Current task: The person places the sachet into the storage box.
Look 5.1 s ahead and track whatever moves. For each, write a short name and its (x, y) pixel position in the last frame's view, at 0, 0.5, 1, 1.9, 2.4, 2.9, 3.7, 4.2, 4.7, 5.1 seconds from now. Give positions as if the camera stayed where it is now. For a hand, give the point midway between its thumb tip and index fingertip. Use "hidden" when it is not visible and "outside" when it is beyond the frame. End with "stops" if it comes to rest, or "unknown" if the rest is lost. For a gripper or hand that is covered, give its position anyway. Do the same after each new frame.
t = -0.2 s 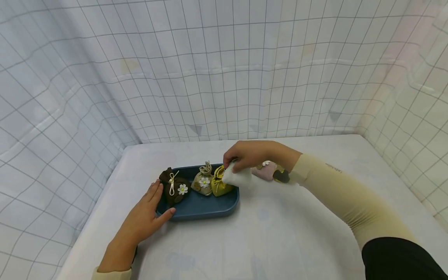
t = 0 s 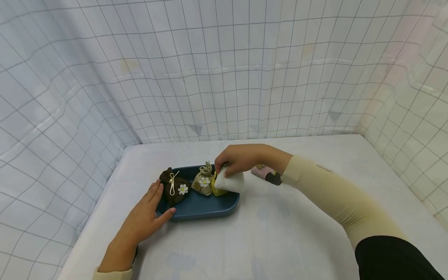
pale gray-white sachet: (230, 182) (222, 192) (221, 200) stops
yellow sachet with white flower: (288, 170) (288, 170) (288, 170) (288, 170) (288, 170) (288, 170) (288, 171) (287, 171) (286, 166) (279, 157)
right hand: (215, 176) (208, 187) (209, 195) (255, 157) (288, 157) (290, 162) (281, 164) (279, 164) (280, 159) (273, 151)

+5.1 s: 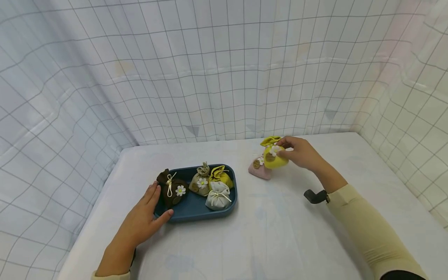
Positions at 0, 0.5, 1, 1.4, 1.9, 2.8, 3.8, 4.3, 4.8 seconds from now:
yellow sachet with white flower: (275, 156) (255, 150) (224, 155) (206, 162) (192, 178) (190, 187) (195, 200) stops
right hand: (270, 150) (249, 145) (218, 149) (198, 155) (184, 170) (181, 179) (186, 183) (195, 170) (230, 156)

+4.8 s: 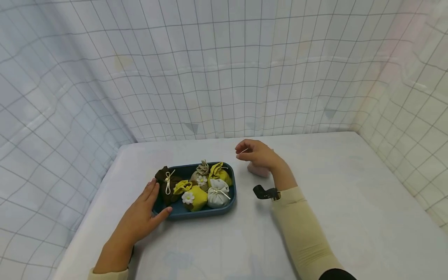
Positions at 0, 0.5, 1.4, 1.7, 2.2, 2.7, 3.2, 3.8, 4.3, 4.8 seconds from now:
pink sachet with white flower: (259, 169) (259, 169) (260, 165) (259, 164) (259, 162) (250, 156) (233, 153) (213, 158) (194, 164) (178, 179)
right hand: (229, 154) (258, 153) (257, 160) (257, 161) (257, 158) (247, 151) (229, 148) (208, 152) (188, 158) (172, 170)

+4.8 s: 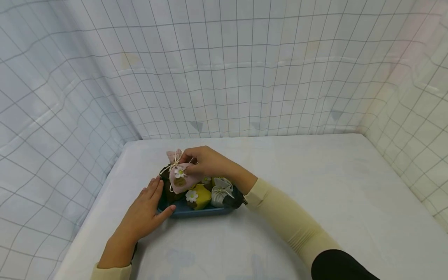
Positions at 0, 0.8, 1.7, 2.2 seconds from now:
pink sachet with white flower: (183, 177) (173, 190) (172, 198) (173, 198)
right hand: (176, 168) (165, 181) (168, 191) (175, 179)

